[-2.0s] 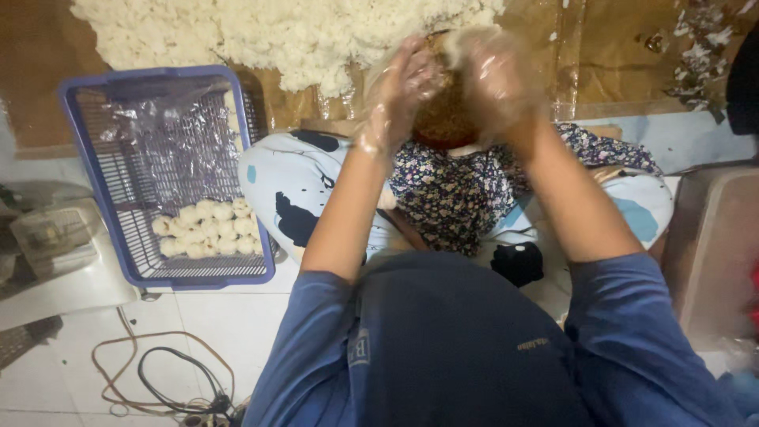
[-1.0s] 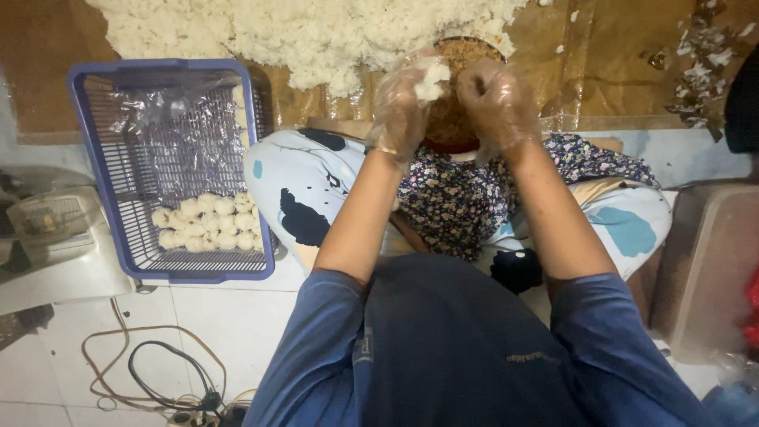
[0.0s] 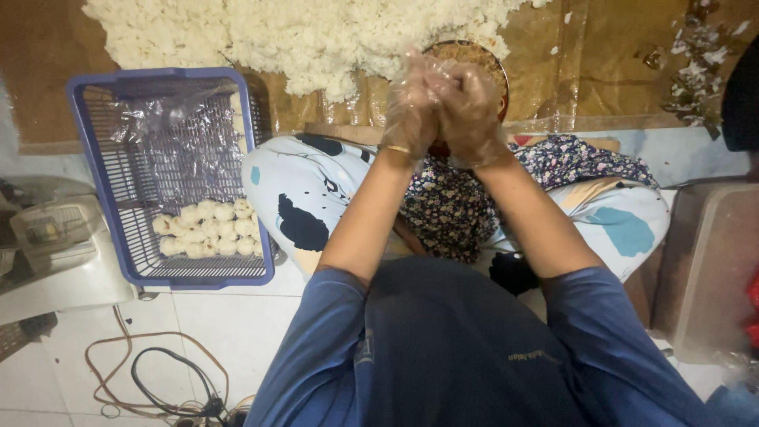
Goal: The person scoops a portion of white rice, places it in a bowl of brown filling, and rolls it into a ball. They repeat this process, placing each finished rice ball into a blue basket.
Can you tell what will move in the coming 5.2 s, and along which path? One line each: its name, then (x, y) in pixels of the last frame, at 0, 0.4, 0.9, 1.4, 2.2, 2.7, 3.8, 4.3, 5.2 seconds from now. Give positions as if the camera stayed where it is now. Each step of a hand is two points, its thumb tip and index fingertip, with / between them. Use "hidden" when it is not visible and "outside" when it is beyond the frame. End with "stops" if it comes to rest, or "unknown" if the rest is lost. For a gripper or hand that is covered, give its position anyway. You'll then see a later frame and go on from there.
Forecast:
white rice ball: (436, 88) (448, 84) (429, 83) (442, 87) (440, 84) (422, 80) hidden (173, 211) (173, 211)
left hand: (418, 52)/(445, 65) (447, 49)/(456, 71) (415, 49)/(437, 48) (430, 56)/(431, 60) (453, 58)/(455, 67) (460, 52)/(463, 57) (184, 131)/(125, 140) (397, 37)/(391, 22) (410, 59)/(398, 52)
right hand: (432, 84)/(421, 67) (443, 64)/(433, 64) (425, 71)/(420, 58) (443, 63)/(441, 70) (450, 70)/(455, 81) (451, 77)/(449, 69) (491, 21)/(500, 29) (519, 60)/(528, 44) (453, 72)/(455, 67)

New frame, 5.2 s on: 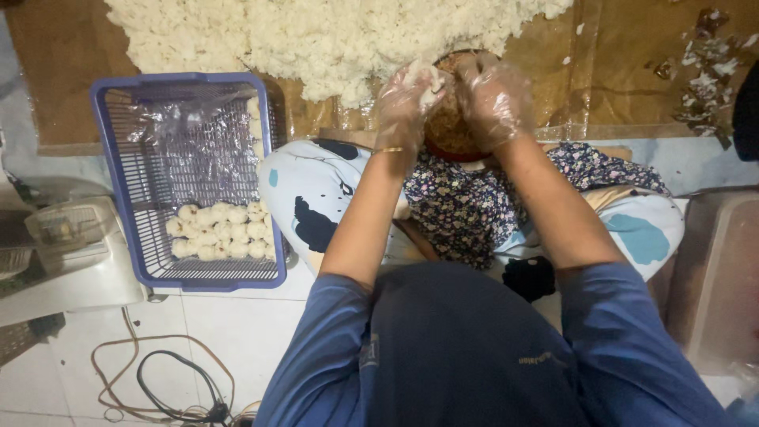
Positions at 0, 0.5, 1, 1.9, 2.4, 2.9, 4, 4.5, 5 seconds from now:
white rice ball: (429, 85) (446, 87) (452, 91) (452, 62) (442, 72) hidden (170, 213) stops
white rice ball: hidden hidden hidden hidden hidden hidden (541, 66) (537, 49) (438, 104)
left hand: (426, 66)/(413, 60) (438, 77)/(436, 66) (425, 56)/(444, 64) (446, 60)/(454, 53) (461, 81)/(461, 63) (229, 112)/(223, 110) (294, 69)/(274, 44) (421, 83)/(420, 62) (429, 74)/(458, 76)
right hand: (467, 80)/(469, 75) (452, 82)/(450, 88) (462, 78)/(453, 78) (470, 63)/(457, 51) (505, 22)/(501, 18) (526, 3)/outside (535, 55)/(540, 45) (536, 56)/(527, 48) (448, 100)/(436, 85)

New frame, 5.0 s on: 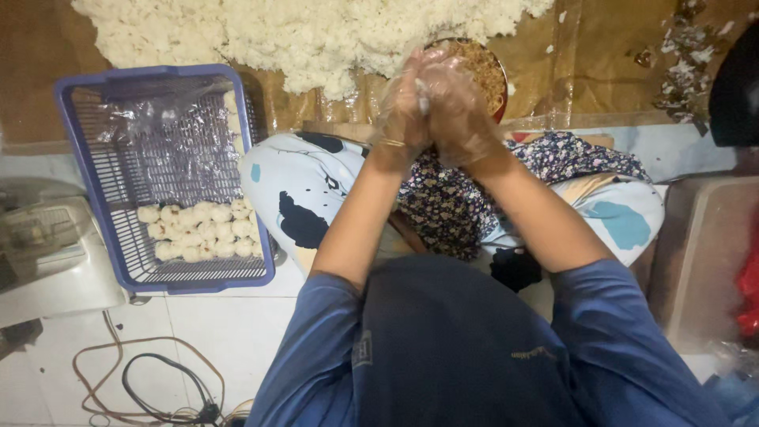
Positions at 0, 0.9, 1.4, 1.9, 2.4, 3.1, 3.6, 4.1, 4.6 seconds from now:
white rice ball: (423, 95) (431, 86) (427, 80) (443, 83) (431, 74) (432, 65) (423, 81) hidden hidden
left hand: (413, 64)/(443, 66) (431, 81)/(435, 67) (405, 63)/(425, 63) (428, 56)/(434, 58) (414, 48)/(433, 58) (415, 35)/(446, 62) (438, 87)/(455, 58) (203, 154)/(205, 157) (210, 127)/(196, 123)
right hand: (434, 90)/(421, 75) (447, 82)/(439, 83) (455, 73)/(443, 67) (421, 81)/(417, 73) (435, 63)/(429, 48) (456, 58)/(452, 37) (492, 2)/outside unknown

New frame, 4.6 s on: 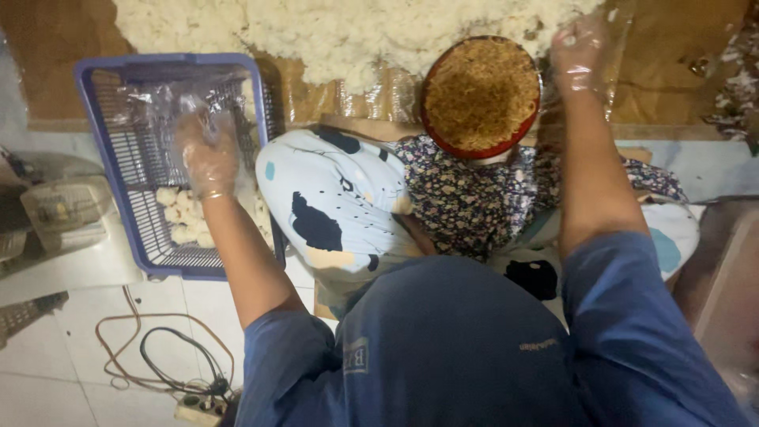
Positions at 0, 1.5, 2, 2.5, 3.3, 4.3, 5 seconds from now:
white rice ball: (572, 36) (457, 86) (455, 82) (465, 93) (462, 86) (463, 62) (224, 175)
left hand: (227, 116)/(213, 110) (447, 72)/(465, 55) (436, 61)/(455, 51) (458, 43)/(486, 66) (453, 53)/(458, 39) (475, 85)/(487, 45) (232, 155)/(238, 163)
right hand: (554, 35)/(562, 19) (482, 80)/(474, 84) (491, 72)/(479, 70) (442, 80)/(448, 67) (455, 72)/(453, 72) (498, 48)/(507, 46) (573, 28)/(581, 4)

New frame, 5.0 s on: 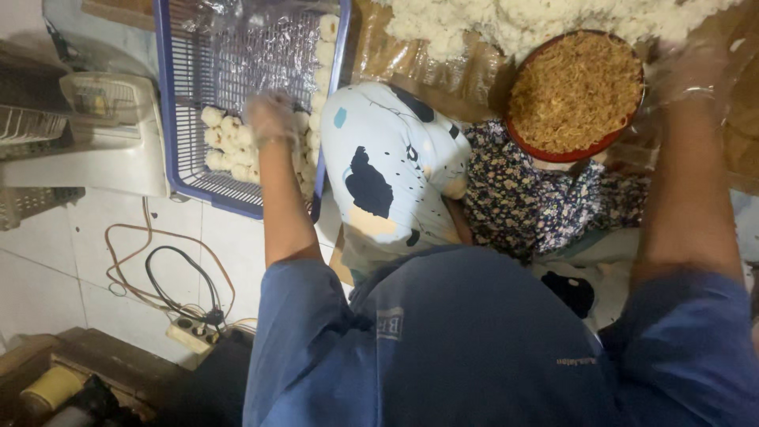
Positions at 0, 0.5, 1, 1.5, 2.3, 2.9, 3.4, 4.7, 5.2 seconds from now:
white rice ball: (270, 111) (275, 118) (281, 126) stops
white rice ball: hidden (681, 59) (654, 34) (625, 8) (545, 72) (522, 64) (553, 73) (567, 83) (558, 74)
left hand: (280, 93)/(283, 103) (293, 31)/(280, 28) (566, 36)/(554, 20) outside (540, 19)/(587, 28) (513, 56)/(508, 45) (517, 43)/(557, 45) (553, 74)/(566, 56) (545, 67)/(559, 48)
right hand: (668, 50)/(686, 27) (695, 20)/(695, 20) (658, 66)/(666, 60) (612, 25)/(618, 16) (525, 91)/(527, 63) (564, 94)/(562, 106) (576, 64)/(582, 51) (579, 90)/(575, 98) (641, 115)/(650, 100)

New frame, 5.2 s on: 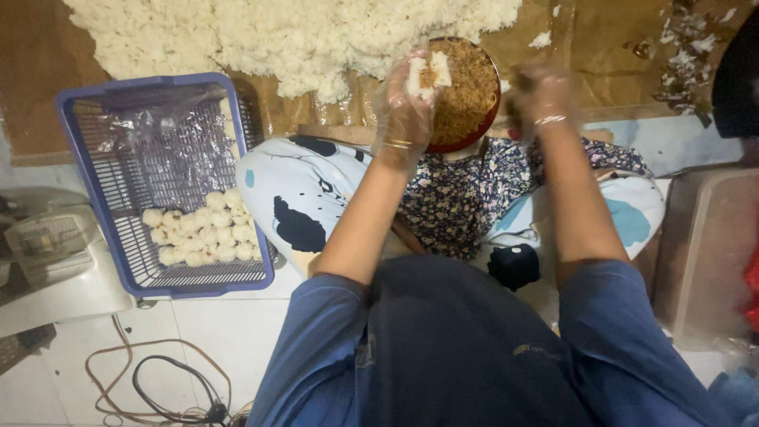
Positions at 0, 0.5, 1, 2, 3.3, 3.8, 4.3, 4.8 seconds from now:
white rice ball: (428, 75) (432, 74) (418, 74) (442, 70) (198, 205) (197, 196) stops
left hand: (422, 73)/(426, 55) (406, 56)/(428, 50) (388, 61)/(407, 50) (426, 43)/(449, 61) (221, 188)/(210, 189) (240, 58)/(212, 50) (358, 66)/(352, 55) (391, 75)/(388, 63)
right hand: (533, 85)/(535, 70) (463, 62)/(462, 58) (455, 39)/(453, 32) (445, 40)/(441, 39) (578, 74)/(604, 53) (492, 15)/(498, 12) (496, 72)/(490, 59) (514, 71)/(513, 33)

